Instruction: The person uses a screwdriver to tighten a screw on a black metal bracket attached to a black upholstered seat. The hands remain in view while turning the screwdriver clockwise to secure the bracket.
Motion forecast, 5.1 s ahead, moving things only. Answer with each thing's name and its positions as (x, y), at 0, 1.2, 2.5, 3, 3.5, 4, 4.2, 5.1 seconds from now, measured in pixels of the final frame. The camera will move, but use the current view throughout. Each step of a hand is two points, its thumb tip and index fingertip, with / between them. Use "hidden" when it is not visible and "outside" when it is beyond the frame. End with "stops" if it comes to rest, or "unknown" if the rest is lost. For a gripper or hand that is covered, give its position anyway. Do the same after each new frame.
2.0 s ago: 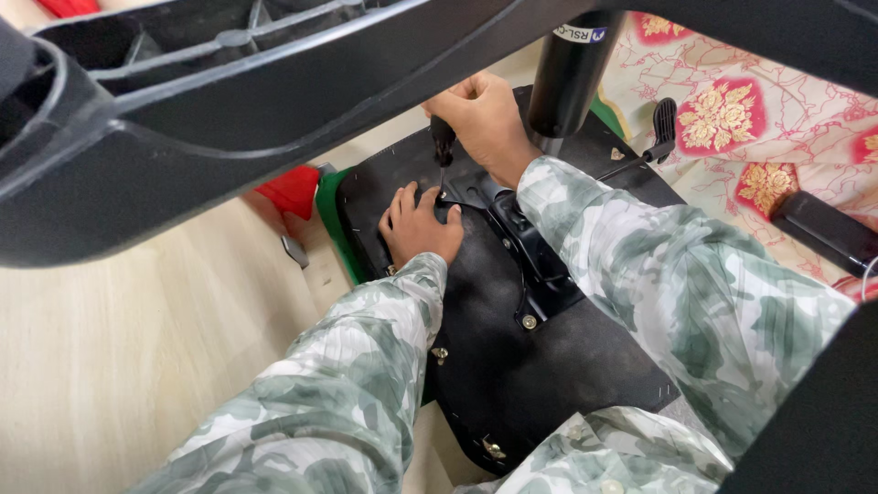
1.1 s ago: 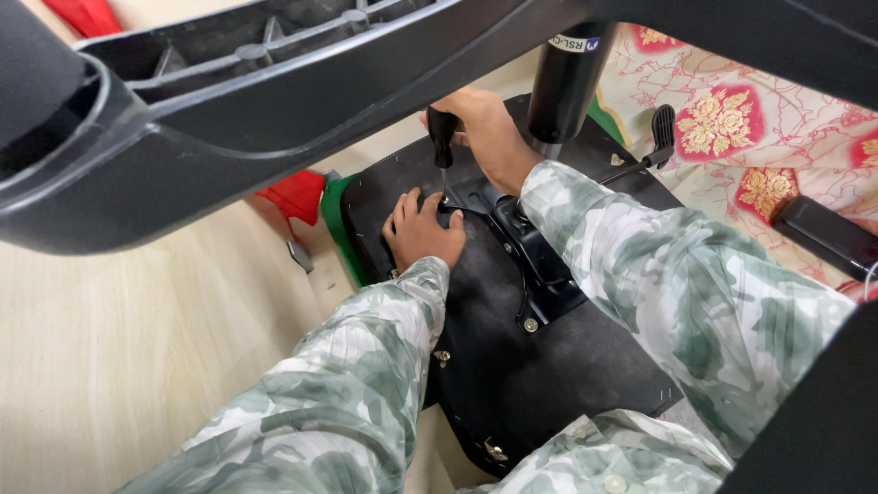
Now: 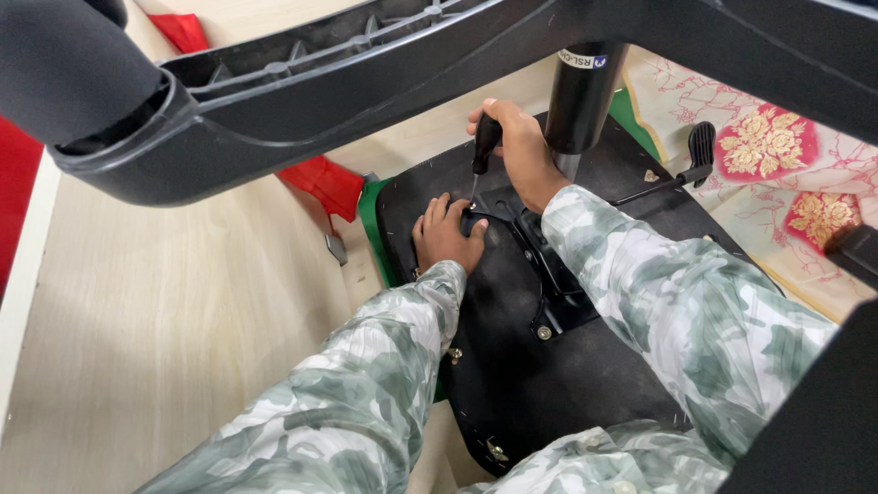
black-handled screwdriver: (481, 155) (461, 164) (468, 157) (476, 159) (464, 158) (466, 160) (468, 159) (462, 155)
right hand: (496, 105)/(474, 121) (455, 110)/(437, 128) (471, 99)/(457, 120) (467, 100)/(467, 119) (463, 102)/(447, 121) (449, 109)/(464, 126) (454, 112)/(463, 123) (453, 102)/(456, 120)

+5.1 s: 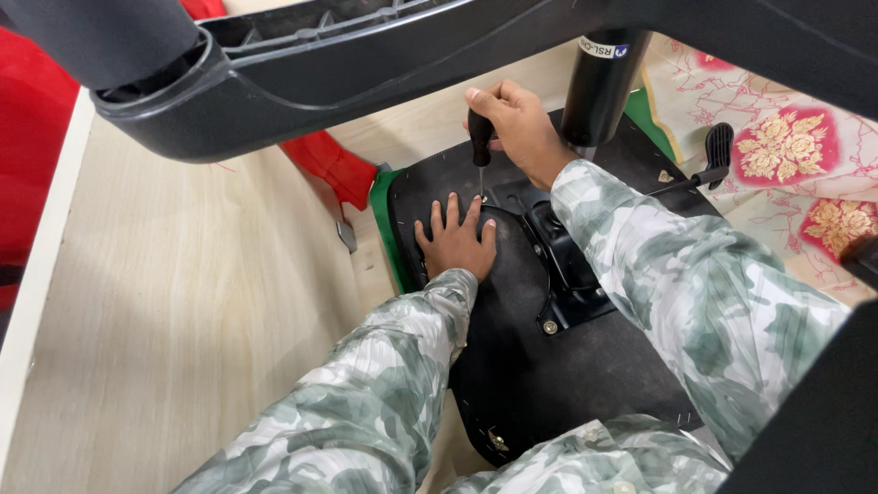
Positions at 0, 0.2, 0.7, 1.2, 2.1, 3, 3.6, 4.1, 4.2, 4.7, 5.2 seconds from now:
left hand: (490, 223)/(475, 197) (490, 223)/(476, 197) (490, 224)/(475, 196) (492, 223)/(477, 196) (491, 222)/(478, 196) (490, 222)/(474, 196) (489, 224)/(477, 194) (489, 223)/(478, 195) (492, 222)/(480, 195) (505, 226)/(479, 191) (509, 227)/(481, 194)
right hand: (475, 92)/(477, 111) (475, 99)/(489, 112) (490, 77)/(484, 108) (465, 107)/(474, 118) (485, 96)/(491, 111) (475, 90)/(472, 118) (480, 89)/(477, 124) (483, 95)/(482, 120) (479, 95)/(490, 114) (465, 93)/(463, 131) (478, 97)/(487, 110)

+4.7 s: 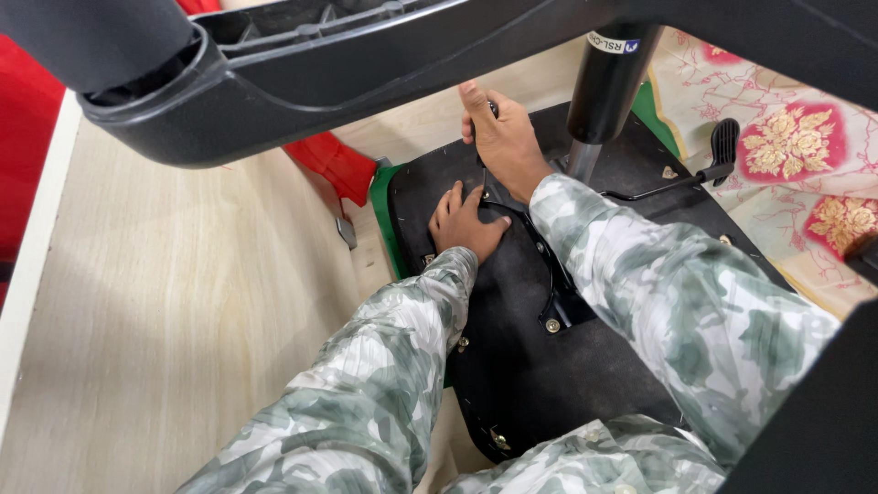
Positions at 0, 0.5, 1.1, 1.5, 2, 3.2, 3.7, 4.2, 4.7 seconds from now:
right hand: (468, 90)/(466, 129) (480, 94)/(490, 107) (488, 78)/(474, 111) (480, 91)/(482, 114) (471, 94)/(459, 111) (478, 87)/(478, 126) (461, 102)/(466, 122) (479, 85)/(470, 106) (506, 84)/(484, 107)

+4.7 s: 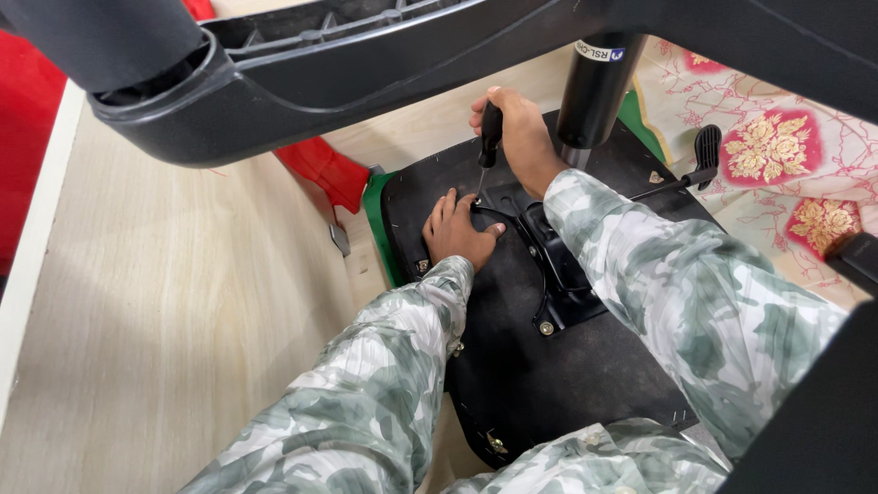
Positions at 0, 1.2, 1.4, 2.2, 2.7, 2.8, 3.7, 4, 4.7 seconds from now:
black-handled screwdriver: (488, 148) (478, 149) (472, 152) (479, 146) (482, 151) (483, 152) (475, 150) (480, 151) (470, 148)
right hand: (497, 88)/(475, 110) (479, 90)/(463, 116) (455, 104)/(466, 122) (478, 85)/(460, 103) (472, 100)/(474, 113) (470, 96)/(463, 109) (465, 93)/(466, 121) (462, 101)/(473, 112) (464, 91)/(453, 109)

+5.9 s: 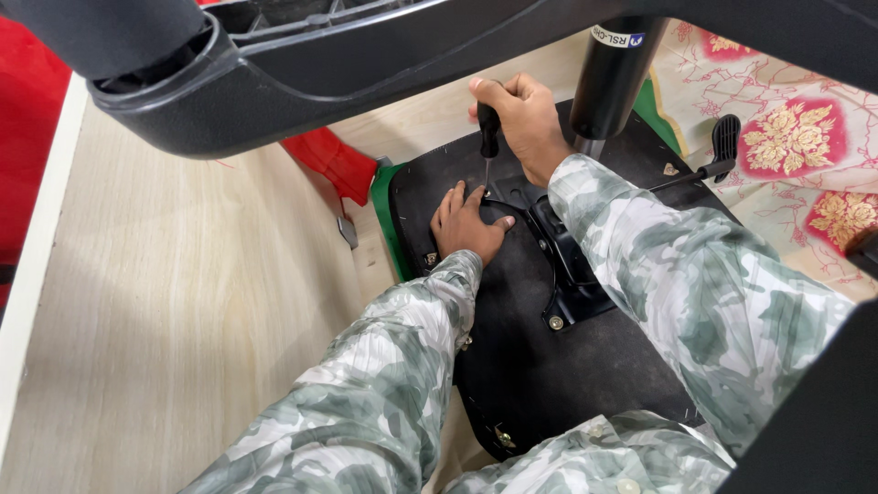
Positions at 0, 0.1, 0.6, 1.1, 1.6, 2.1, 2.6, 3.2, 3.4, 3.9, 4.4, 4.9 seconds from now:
right hand: (479, 85)/(488, 102) (473, 90)/(492, 103) (478, 73)/(478, 106) (489, 76)/(488, 104) (477, 88)/(465, 108) (486, 75)/(471, 101) (471, 90)/(470, 100) (496, 75)/(475, 104) (482, 81)/(485, 108) (481, 75)/(480, 109) (466, 89)/(476, 105) (479, 78)/(482, 114)

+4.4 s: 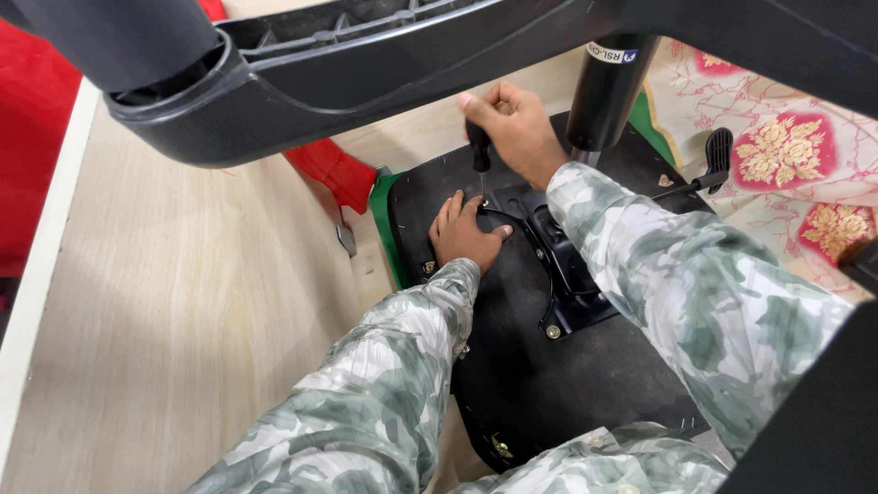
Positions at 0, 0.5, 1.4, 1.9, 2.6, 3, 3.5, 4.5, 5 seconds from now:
black-handled screwdriver: (480, 154) (490, 152) (487, 159) (479, 155) (494, 151) (477, 156) (493, 157) (498, 151) (483, 156)
right hand: (466, 102)/(476, 117) (479, 91)/(482, 126) (466, 102)/(465, 131) (465, 103)/(477, 124) (509, 81)/(489, 112) (459, 122)/(481, 132) (484, 95)/(483, 134) (498, 78)/(487, 111) (468, 111)/(478, 122)

